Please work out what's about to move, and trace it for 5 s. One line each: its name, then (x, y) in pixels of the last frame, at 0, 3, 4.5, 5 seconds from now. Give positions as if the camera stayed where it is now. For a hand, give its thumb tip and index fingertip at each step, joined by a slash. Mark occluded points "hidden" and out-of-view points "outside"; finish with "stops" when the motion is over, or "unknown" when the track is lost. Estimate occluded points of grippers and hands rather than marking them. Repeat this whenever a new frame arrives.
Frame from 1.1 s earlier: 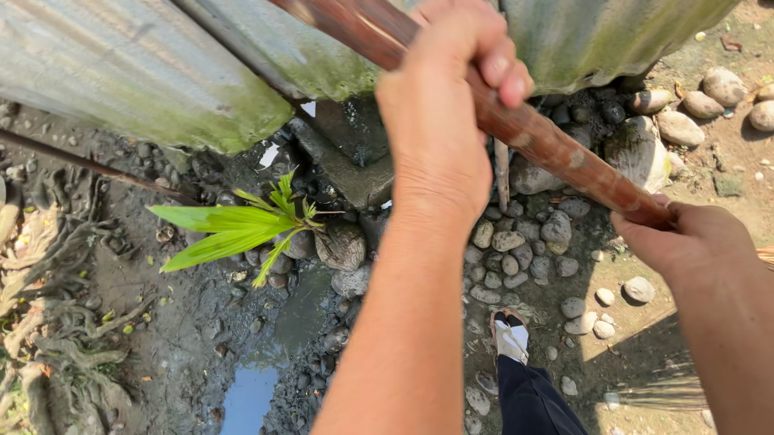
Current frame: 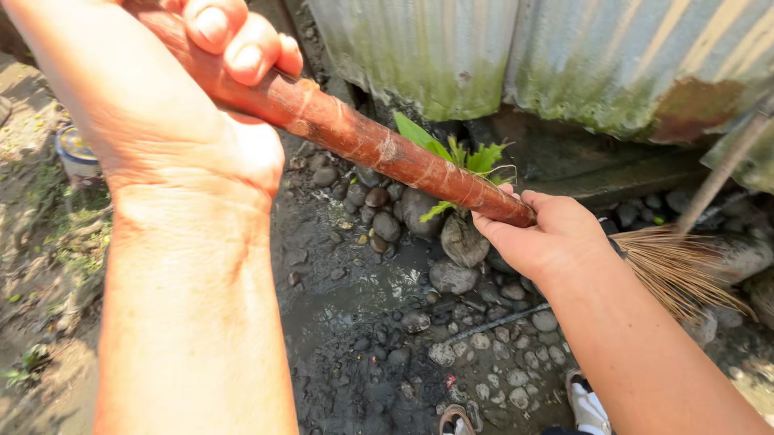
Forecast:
stick broom with long wooden handle: (453, 184) (501, 103) (517, 113) (544, 127)
right hand: (525, 194)/(517, 187) (553, 138)/(553, 130) (582, 178)/(577, 176) (604, 195)/(601, 193)

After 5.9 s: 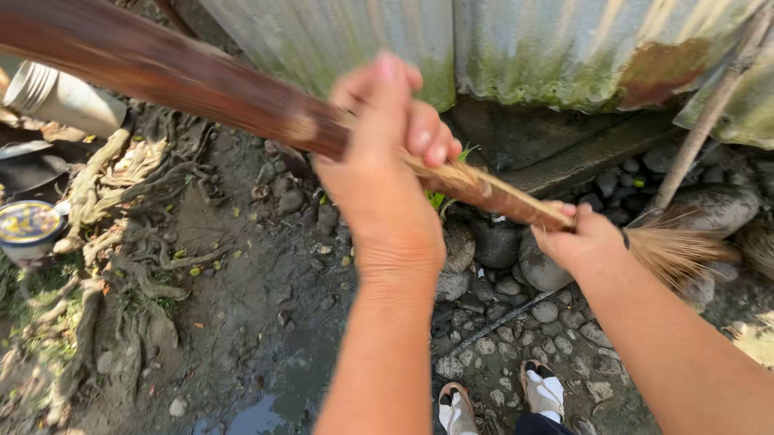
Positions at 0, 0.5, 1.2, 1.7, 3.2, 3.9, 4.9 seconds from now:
stick broom with long wooden handle: (514, 203) (510, 178) (511, 190) (503, 177) (462, 215) (588, 158) (685, 238)
left hand: (360, 49)/(379, 61) outside/(349, 14) (388, 28)/(407, 46) outside/(362, 36) (211, 56)/(247, 73) outside (763, 89)/(746, 105)
right hand: (580, 205)/(572, 211) (569, 198)/(562, 199) (577, 212)/(577, 212) (561, 190)/(566, 195) (564, 223)/(550, 219) (645, 210)/(645, 206) (725, 268)/(712, 254)

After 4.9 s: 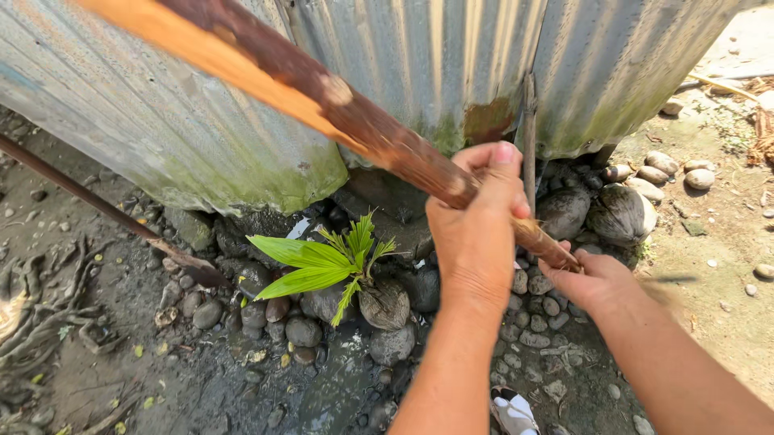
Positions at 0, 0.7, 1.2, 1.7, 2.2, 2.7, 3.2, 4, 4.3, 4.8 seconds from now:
stick broom with long wooden handle: (536, 239) (649, 97) (723, 49) (706, 64) (693, 65) (736, 12) outside outside outside outside
left hand: (506, 138)/(507, 148) outside outside outside outside outside outside outside outside outside
right hand: (578, 252)/(567, 245) (656, 122)/(644, 118) (705, 116)/(688, 111) (684, 111)/(673, 106) (679, 104)/(664, 102) (720, 45)/(703, 48) (709, 59)/(689, 62) (745, 58)/(724, 60) outside/(762, 114) outside/(759, 171)

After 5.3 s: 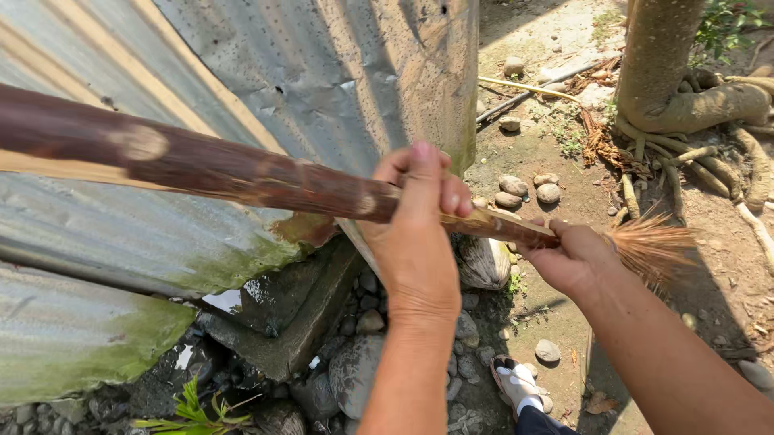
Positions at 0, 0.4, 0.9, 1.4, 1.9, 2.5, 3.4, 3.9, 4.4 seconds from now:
stick broom with long wooden handle: (502, 227) (519, 251) (563, 269) (432, 270) (379, 292) (403, 240) outside outside outside
left hand: (418, 153)/(430, 169) (409, 151)/(420, 168) (508, 175)/(519, 193) (300, 221)/(328, 236) (143, 248)/(189, 247) (270, 117)/(292, 135) unknown
right hand: (558, 232)/(546, 230) (587, 263)/(573, 263) (609, 280)/(597, 275) (489, 254)/(477, 251) (465, 278)/(455, 277) (470, 261)/(459, 256) (229, 349)/(219, 349) outside outside

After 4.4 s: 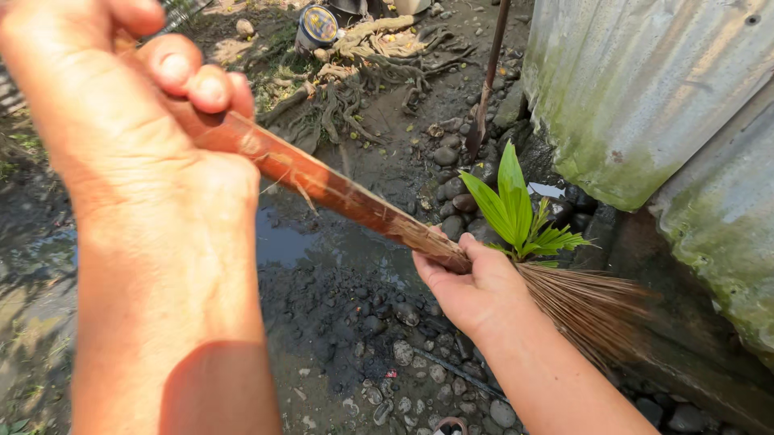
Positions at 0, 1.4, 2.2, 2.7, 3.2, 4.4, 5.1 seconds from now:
stick broom with long wooden handle: (399, 225) (445, 228) (463, 245) (478, 251) (504, 278) (612, 389) (569, 374)
left hand: outside/(136, 42) (325, 146)/(342, 170) (352, 107)/(366, 138) (361, 94)/(381, 140) (394, 138)/(414, 194) (712, 412)/outside outside
right hand: (469, 234)/(446, 232) (490, 235)/(480, 228) (513, 257)/(505, 250) (522, 261)/(511, 254) (532, 276)/(522, 266) (609, 336)/(592, 319) (584, 327)/(572, 315)

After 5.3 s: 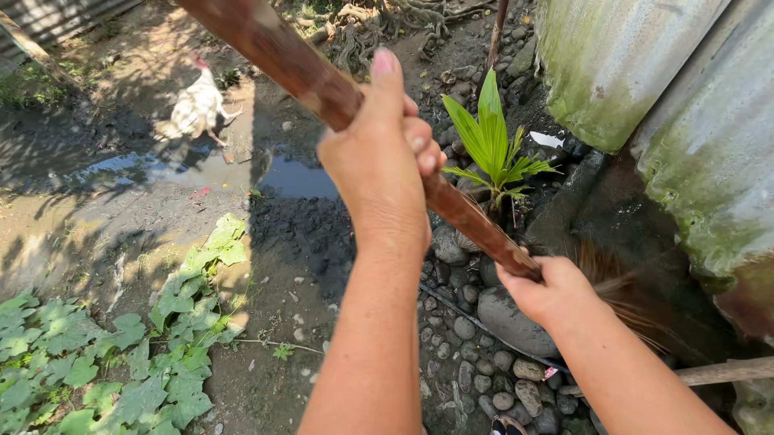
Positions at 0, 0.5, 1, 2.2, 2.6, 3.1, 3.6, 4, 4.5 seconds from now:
stick broom with long wooden handle: (484, 234) (455, 236) (458, 211) (435, 195) (468, 226) (456, 247) (473, 246) (450, 201) (449, 176)
left hand: (373, 48)/(391, 112) (311, 101)/(333, 147) (337, 74)/(353, 120) (284, 55)/(311, 97) (349, 65)/(367, 110) (326, 122)/(342, 158) (354, 104)/(367, 142) (319, 87)/(337, 124) (319, 67)/(338, 100)
right hand: (524, 251)/(517, 243) (510, 244)/(503, 236) (505, 227)/(497, 219) (490, 211)/(480, 202) (513, 241)/(505, 232) (509, 252)/(502, 247) (516, 256)/(507, 249) (492, 210)/(484, 203) (493, 182)/(484, 176)

